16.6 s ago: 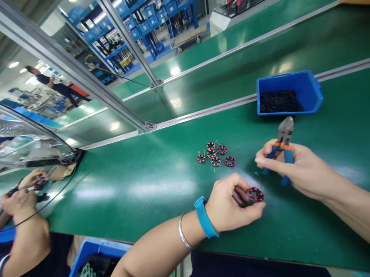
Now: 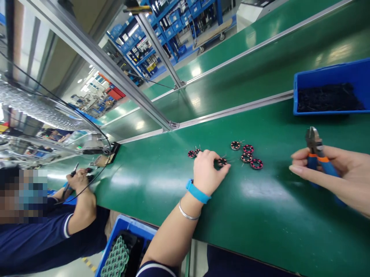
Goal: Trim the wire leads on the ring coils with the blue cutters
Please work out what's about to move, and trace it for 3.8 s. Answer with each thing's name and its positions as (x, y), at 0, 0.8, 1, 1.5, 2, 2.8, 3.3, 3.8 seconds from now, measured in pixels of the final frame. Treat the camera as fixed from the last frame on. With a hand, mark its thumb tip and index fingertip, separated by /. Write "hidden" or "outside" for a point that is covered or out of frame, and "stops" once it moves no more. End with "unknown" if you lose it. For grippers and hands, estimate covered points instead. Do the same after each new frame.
blue and orange cutters: (317, 156) (304, 166) (301, 168) (294, 174) (292, 176) (313, 160) (334, 152) hidden
copper and black ring coil: (221, 162) (200, 154) stops
copper and black ring coil: (235, 145) (258, 178) (267, 184) (275, 193) (278, 201) (274, 197) (218, 155) (212, 150)
left hand: (228, 166)/(219, 164) (283, 190)/(252, 176) (300, 199)/(262, 185) (313, 222)/(270, 195) (324, 241)/(270, 200) (317, 232)/(267, 195) (220, 158)/(217, 151) (247, 164)/(241, 145)

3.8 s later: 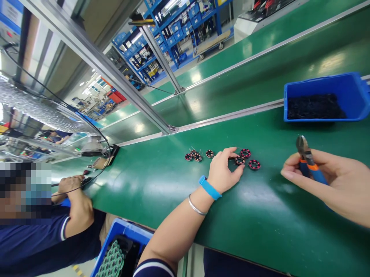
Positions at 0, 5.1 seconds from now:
copper and black ring coil: (239, 161) (253, 205)
left hand: (243, 167)/(238, 150) (267, 225)/(277, 215)

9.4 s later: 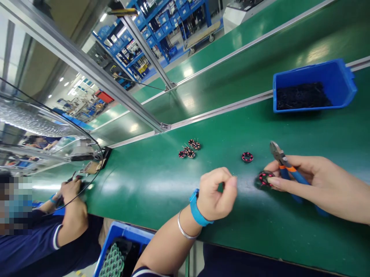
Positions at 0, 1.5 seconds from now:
red and black ring coil: (265, 179) (258, 184)
left hand: (241, 176)/(228, 192) (277, 210)/(253, 184)

